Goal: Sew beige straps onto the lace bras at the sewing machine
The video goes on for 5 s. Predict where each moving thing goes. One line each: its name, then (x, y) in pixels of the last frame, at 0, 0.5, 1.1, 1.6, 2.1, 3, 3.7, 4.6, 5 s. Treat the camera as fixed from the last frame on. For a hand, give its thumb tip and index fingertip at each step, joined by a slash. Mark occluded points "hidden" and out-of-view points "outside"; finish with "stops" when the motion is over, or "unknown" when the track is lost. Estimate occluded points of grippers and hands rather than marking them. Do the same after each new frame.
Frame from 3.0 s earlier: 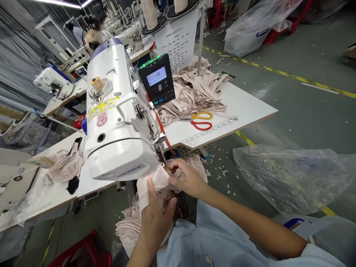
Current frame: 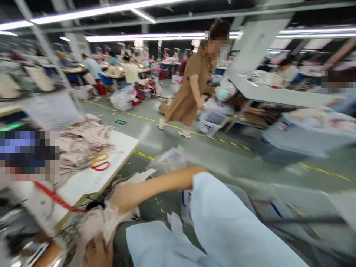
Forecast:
beige strap: hidden hidden hidden hidden (78, 175) outside (70, 257) outside outside

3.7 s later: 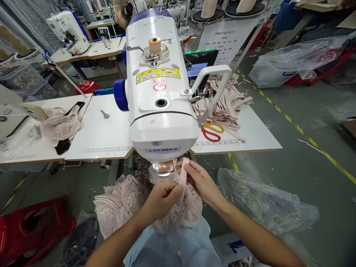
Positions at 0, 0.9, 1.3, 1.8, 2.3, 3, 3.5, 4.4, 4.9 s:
beige lace bra: (178, 209) (170, 186) (169, 190) (170, 188) (170, 186) (172, 184) (172, 184) (179, 185) (177, 183)
beige strap: (183, 179) (166, 170) (169, 170) hidden hidden (170, 167) (168, 167) hidden hidden
left hand: (183, 184)/(187, 202) (159, 174)/(163, 166) (161, 176)/(166, 170) (165, 171)/(170, 167) (164, 169)/(171, 168) (159, 172)/(164, 168) (158, 173)/(163, 169) (177, 183)/(173, 166) (173, 180)/(172, 165)
right hand: (184, 166)/(177, 166) (170, 149)/(173, 150) (167, 150)/(171, 153) (169, 150)/(176, 153) (169, 149)/(175, 152) (168, 147)/(168, 147) (167, 146)/(166, 146) (169, 147)/(168, 148) (171, 146)/(169, 148)

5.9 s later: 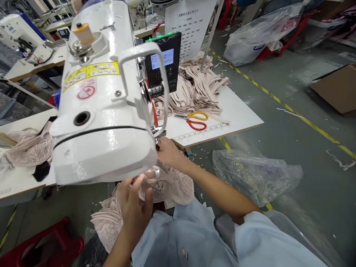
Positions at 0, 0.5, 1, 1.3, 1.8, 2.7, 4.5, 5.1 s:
beige lace bra: (167, 187) (165, 190) (170, 184) (172, 187) (221, 234) (170, 199) (141, 220) (169, 200)
beige strap: (151, 173) (150, 169) (148, 161) (148, 160) (181, 185) (214, 164) hidden (155, 207)
left hand: (148, 188)/(144, 175) (136, 173)/(137, 178) (146, 169)/(141, 175) (149, 168)/(140, 168) (199, 213)/(209, 206) (124, 191)/(126, 189) (154, 232)/(157, 232) (150, 209)/(151, 211)
right hand: (151, 148)/(152, 149) (149, 147)/(146, 146) (151, 146)/(147, 143) (152, 146)/(148, 143) (172, 165)/(177, 166) (251, 139)/(254, 146) (149, 252)/(143, 250) (158, 218)/(161, 226)

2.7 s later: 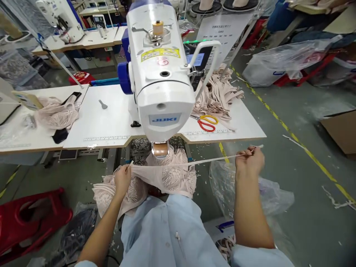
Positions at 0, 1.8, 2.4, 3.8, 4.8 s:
beige lace bra: (170, 179) (147, 182) (173, 174) (179, 173) (174, 186)
beige strap: (214, 159) hidden (159, 178) (160, 178) (169, 174)
left hand: (130, 166)/(131, 166) (156, 193)/(158, 195) (155, 178)/(156, 180) (157, 174)/(158, 177) (165, 176)/(166, 178)
right hand: (253, 143)/(253, 149) (151, 205)/(146, 203) (161, 185)/(162, 192) (163, 181)/(158, 181) (172, 176)/(170, 180)

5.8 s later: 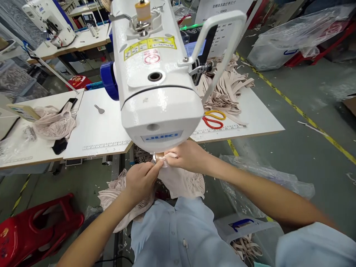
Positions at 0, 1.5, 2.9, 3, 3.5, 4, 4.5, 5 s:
beige lace bra: (181, 182) (181, 175) (183, 173) (182, 173) (176, 179) (137, 204) (165, 188) (164, 191)
beige strap: (167, 159) hidden hidden hidden (161, 159) (128, 179) (153, 181) (151, 179)
left hand: (156, 169)/(163, 162) (156, 167)/(163, 157) (159, 165)/(163, 157) (158, 165)/(161, 157) (157, 166)/(157, 168) (119, 187)/(123, 194) (147, 177)/(150, 180) (147, 180)/(153, 181)
right hand: (171, 156)/(178, 160) (172, 151)/(164, 147) (173, 149)/(165, 141) (172, 149)/(166, 143) (176, 163)/(177, 165) (129, 192)/(125, 182) (150, 185)/(148, 185) (152, 181)/(150, 176)

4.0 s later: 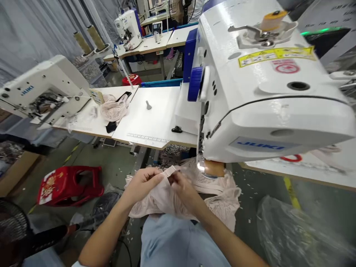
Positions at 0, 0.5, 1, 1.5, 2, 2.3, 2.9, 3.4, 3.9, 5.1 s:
beige lace bra: (175, 197) (199, 197) (201, 198) (208, 199) (210, 203) (204, 201) (202, 202) (203, 202) (199, 201) (231, 206)
beige strap: (170, 171) (186, 184) (189, 181) (195, 181) (197, 187) (192, 186) (195, 190) (197, 191) (195, 186) (234, 183)
red and yellow scissors: (290, 158) (290, 158) (290, 158) (290, 158) (283, 149) (266, 200) (217, 199) (219, 206) (217, 203) (299, 144)
left hand: (163, 175)/(163, 182) (182, 178)/(183, 181) (187, 180)/(190, 183) (195, 178)/(193, 186) (194, 179)/(192, 186) (191, 177)/(193, 182) (193, 182)/(198, 189) (198, 179)/(199, 187) (193, 176)/(193, 183) (224, 184)/(216, 198)
right hand: (170, 183)/(164, 173) (182, 187)/(180, 185) (189, 183)/(187, 177) (197, 187)/(192, 186) (279, 146)/(278, 141) (265, 205)/(263, 188) (216, 207)/(211, 195) (216, 218)/(214, 199) (217, 209)/(211, 197) (239, 183)/(225, 185)

